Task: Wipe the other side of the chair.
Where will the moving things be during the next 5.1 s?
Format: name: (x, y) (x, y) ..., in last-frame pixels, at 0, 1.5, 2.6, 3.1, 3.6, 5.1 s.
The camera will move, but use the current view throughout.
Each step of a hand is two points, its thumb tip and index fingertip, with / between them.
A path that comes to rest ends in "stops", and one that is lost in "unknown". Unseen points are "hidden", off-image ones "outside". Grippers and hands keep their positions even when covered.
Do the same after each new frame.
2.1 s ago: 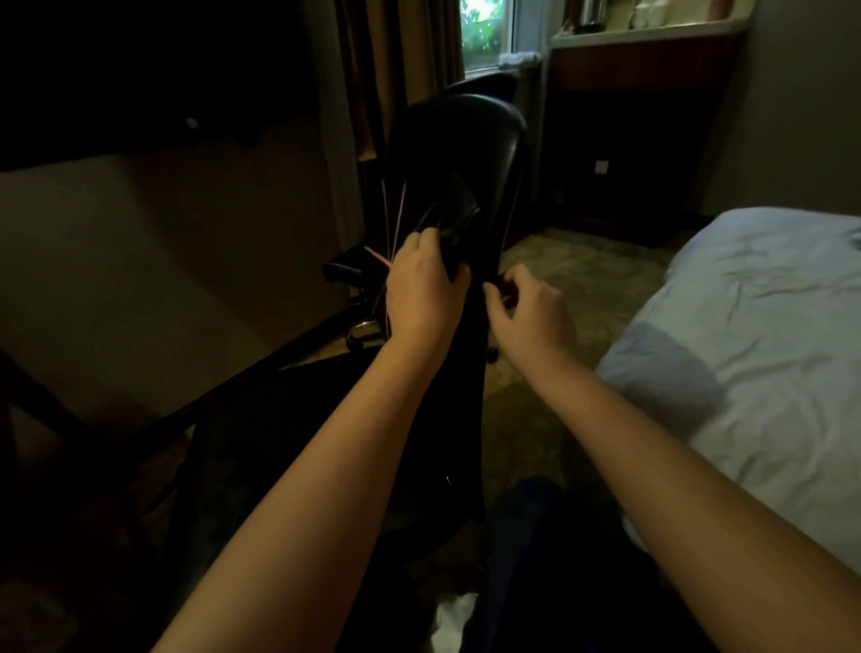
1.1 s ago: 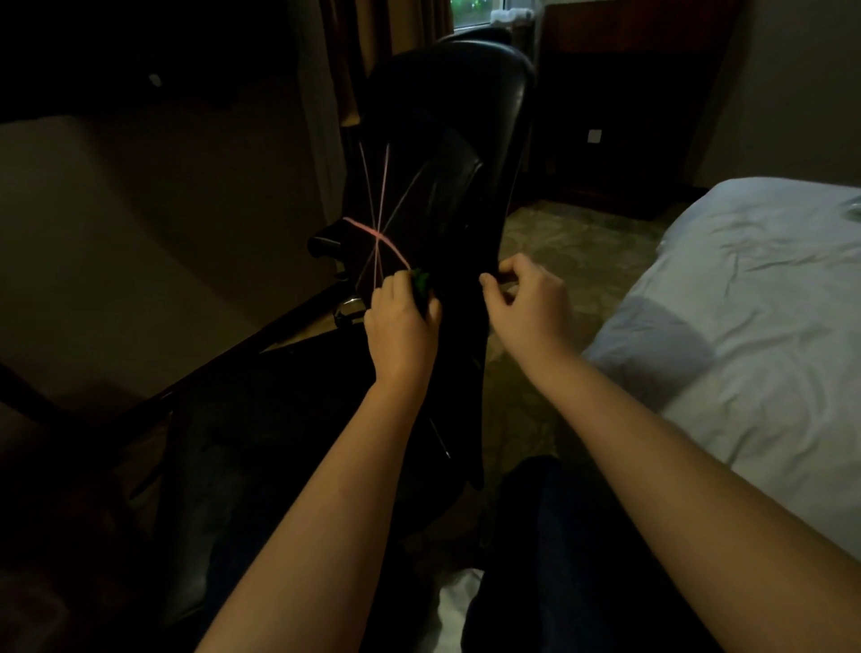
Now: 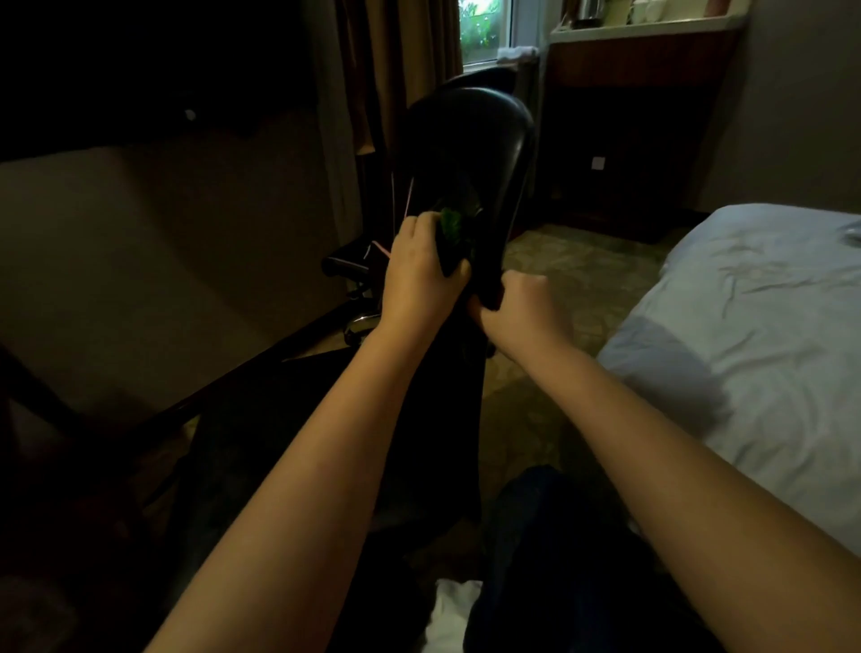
green cleaning cloth: (451, 229) (426, 342) (454, 251) (429, 317) (416, 360) (410, 395)
black chair with pink star marking: (444, 343) (447, 324) (461, 338) (450, 334) (442, 337) (426, 345)
left hand: (462, 258)/(445, 218) (436, 362)/(425, 340) (454, 265)/(440, 250) (434, 337)/(421, 317) (424, 375)/(409, 362) (417, 411)/(408, 389)
right hand: (469, 297)/(491, 299) (484, 280)/(504, 292) (477, 288)/(494, 292) (480, 288)/(496, 296) (476, 287)/(498, 298) (466, 379)/(488, 396)

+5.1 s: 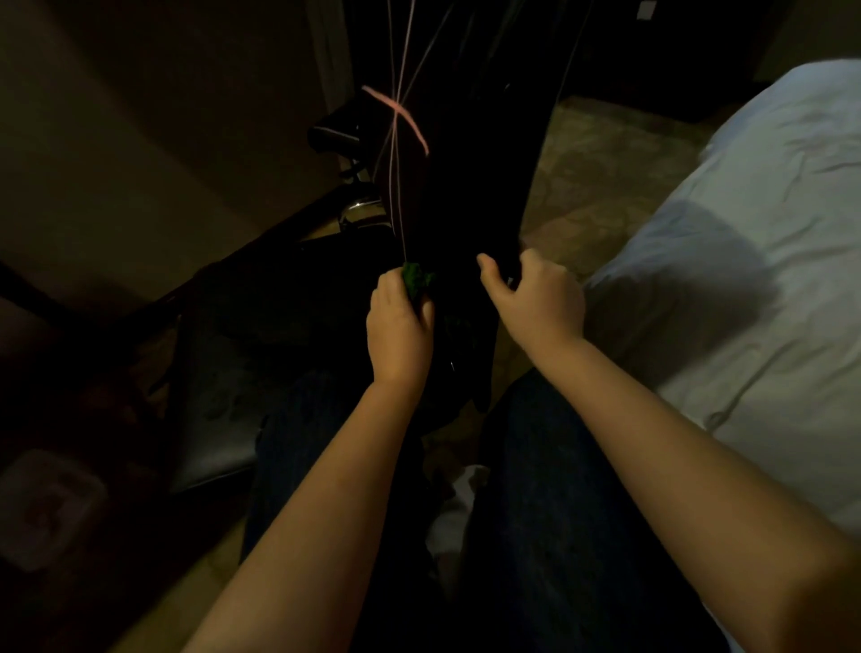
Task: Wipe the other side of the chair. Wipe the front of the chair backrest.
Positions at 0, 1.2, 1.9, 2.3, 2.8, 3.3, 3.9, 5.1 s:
green cleaning cloth: (416, 280) (415, 318) (430, 331) (446, 343) (447, 344) (416, 296) (400, 249) outside
black chair with pink star marking: (437, 215) (434, 229) (432, 234) (434, 234) (434, 226) (429, 215) (434, 195) (291, 43)
left hand: (425, 299)/(413, 273) (426, 325)/(423, 314) (441, 334)/(427, 320) (457, 344)/(453, 343) (462, 340)/(453, 337) (429, 300)/(419, 291) (416, 262)/(400, 245) outside
right hand: (486, 259)/(512, 282) (473, 348)/(494, 357) (476, 343)/(495, 354) (475, 343)/(494, 352) (475, 341)/(496, 354) (485, 283)/(501, 307) (481, 186)/(505, 239) outside

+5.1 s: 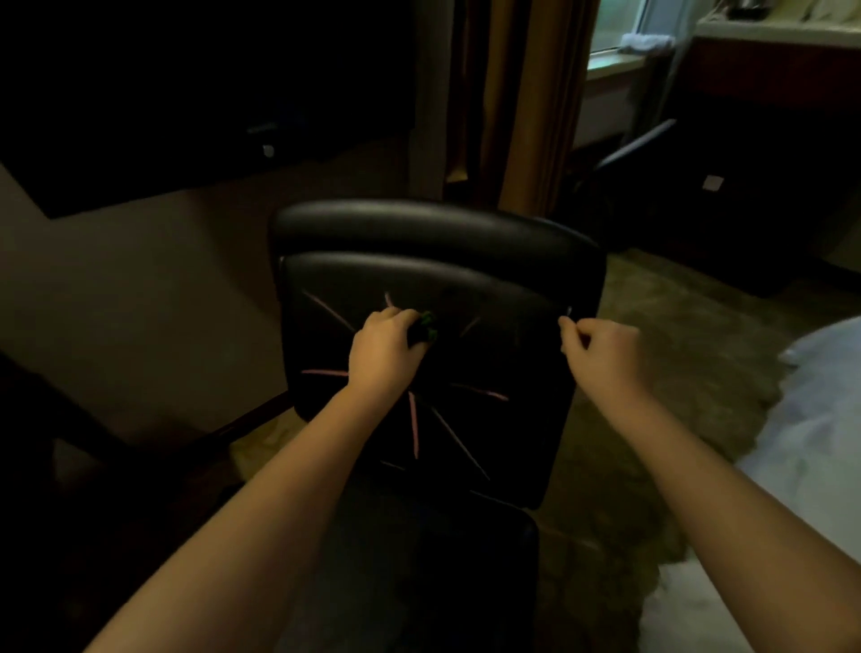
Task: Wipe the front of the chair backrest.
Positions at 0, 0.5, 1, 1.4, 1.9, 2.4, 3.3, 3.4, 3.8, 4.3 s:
green cleaning cloth: (424, 327) (300, 216) (272, 223) (278, 225) (322, 247) (300, 249) (398, 232) (422, 238) (377, 267) (260, 273)
black chair with pink star marking: (430, 404) (343, 362) (334, 372) (334, 363) (360, 341) (343, 340) (336, 354) (339, 358) (336, 356) (335, 343)
left hand: (423, 341)/(419, 316) (300, 216)/(288, 198) (277, 227)/(262, 213) (282, 225)/(266, 217) (319, 219)/(297, 212) (288, 217)/(268, 214) (254, 284)/(234, 266) (248, 297)/(224, 272) (239, 323)/(209, 285) (177, 332)/(153, 304)
right hand: (564, 317)/(569, 356) (401, 201)/(408, 179) (371, 226)/(384, 188) (362, 209)/(384, 194) (390, 198)/(421, 203) (373, 196)/(399, 200) (404, 240)/(404, 205) (429, 247)/(429, 213) (388, 282)/(377, 251) (245, 290)/(225, 269)

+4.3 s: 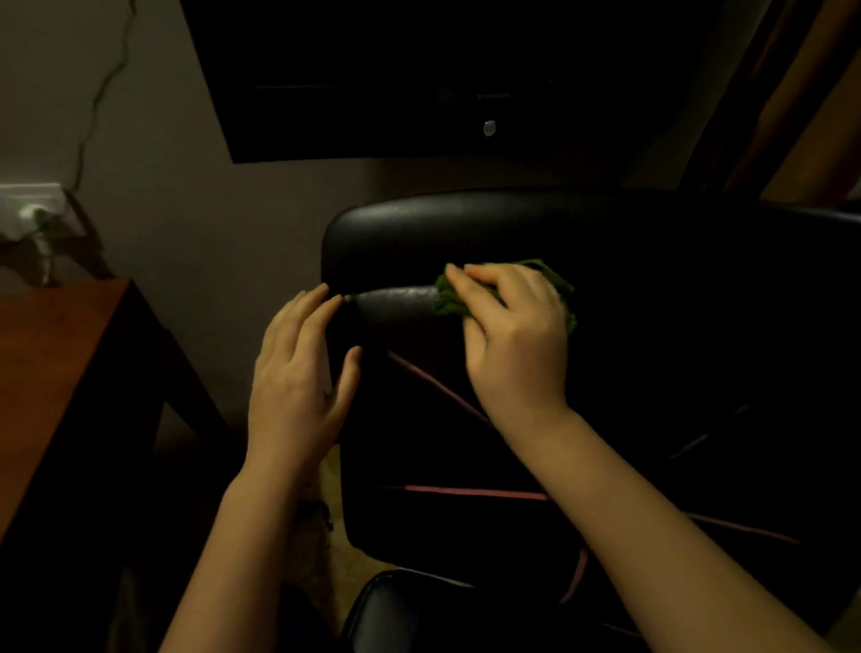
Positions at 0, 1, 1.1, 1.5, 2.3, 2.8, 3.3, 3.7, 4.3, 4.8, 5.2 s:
green cleaning cloth: (509, 285) (520, 293) (593, 301) (845, 354) (742, 335) (505, 318) (111, 516) outside (289, 385) (553, 310) (674, 337)
black chair with pink star marking: (599, 438) (655, 468) (694, 454) (702, 486) (547, 465) (445, 494) (364, 538) (330, 571) (372, 553) (455, 485) (497, 468)
left hand: (355, 347)/(333, 296) (419, 331)/(426, 293) (463, 331)/(470, 292) (681, 361)/(697, 318) (519, 329)/(519, 289) (323, 373)/(314, 337) outside outside outside (231, 444)/(201, 405) (296, 403)/(274, 363)
right hand: (473, 308)/(455, 267) (489, 329)/(479, 306) (562, 333)/(548, 306) (852, 383)/(829, 351) (754, 355)/(754, 306) (510, 345)/(487, 299) outside outside (315, 424)/(267, 369) (558, 341)/(547, 290) (680, 362)/(680, 314)

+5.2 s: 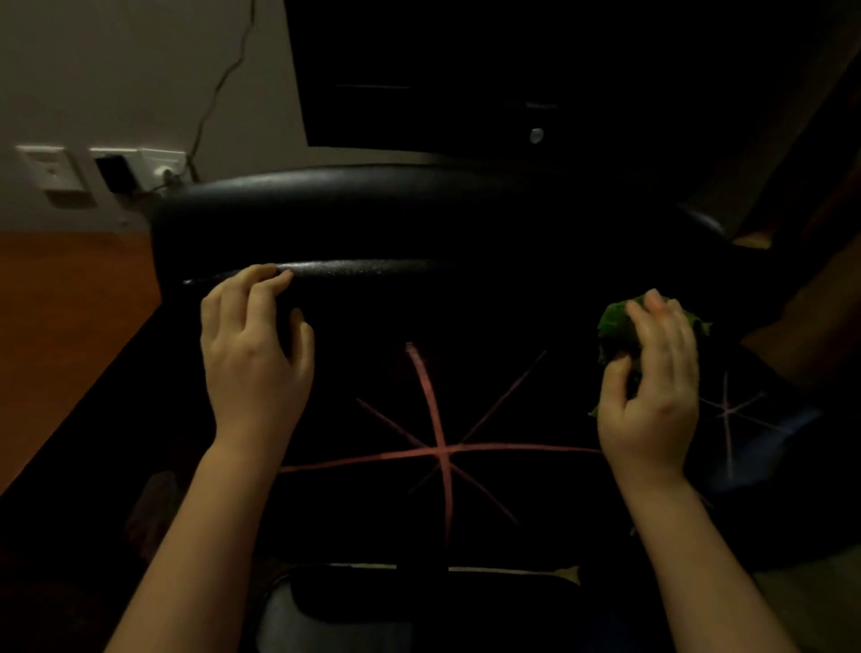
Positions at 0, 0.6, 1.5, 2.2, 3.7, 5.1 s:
green cleaning cloth: (630, 326) (486, 271) (175, 365) (363, 282) (528, 298) (347, 318)
black chair with pink star marking: (444, 411) (427, 410) (377, 414) (457, 383) (427, 408) (449, 390)
left hand: (289, 315)/(278, 281) (247, 316)/(256, 280) (36, 437)/(47, 391) (225, 362)/(228, 316) (354, 312)/(357, 273) (224, 383)/(228, 334)
right hand: (632, 350)/(638, 305) (486, 295)/(481, 249) (152, 422)/(121, 394) (366, 321)/(326, 285) (535, 322)/(517, 282) (349, 358)/(312, 333)

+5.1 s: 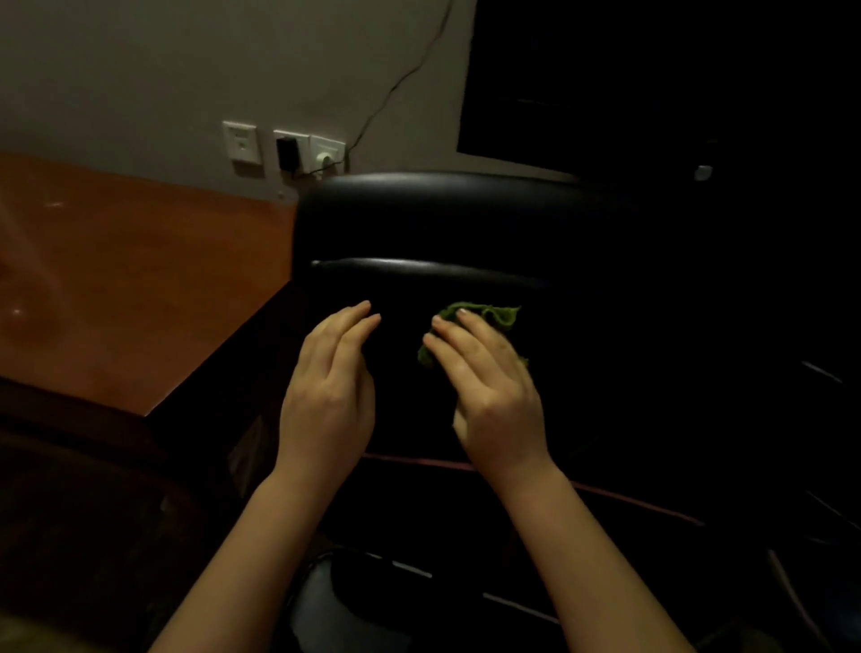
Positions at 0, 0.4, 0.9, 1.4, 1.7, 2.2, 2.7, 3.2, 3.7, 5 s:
green cleaning cloth: (478, 324) (688, 385) (735, 453) (611, 367) (502, 337) (340, 366) (305, 461) (308, 491) (329, 392) (305, 428)
black chair with pink star marking: (565, 424) (558, 445) (536, 439) (514, 438) (568, 432) (486, 426) (499, 420) stops
left hand: (355, 357)/(368, 314) (509, 377)/(534, 330) (484, 372)/(502, 328) (394, 358)/(408, 311) (308, 366)/(315, 321) (221, 426)/(233, 381) (253, 512)/(259, 467) (251, 518)/(260, 468) (256, 487)/(262, 436) (240, 466)/(241, 416)
right hand: (471, 364)/(441, 331) (674, 424)/(650, 381) (730, 485)/(695, 447) (595, 395)/(567, 367) (492, 366)/(465, 341) (326, 405)/(295, 378) (295, 501)/(264, 484) (296, 535)/(282, 525) (314, 429)/(297, 420) (292, 487)/(270, 463)

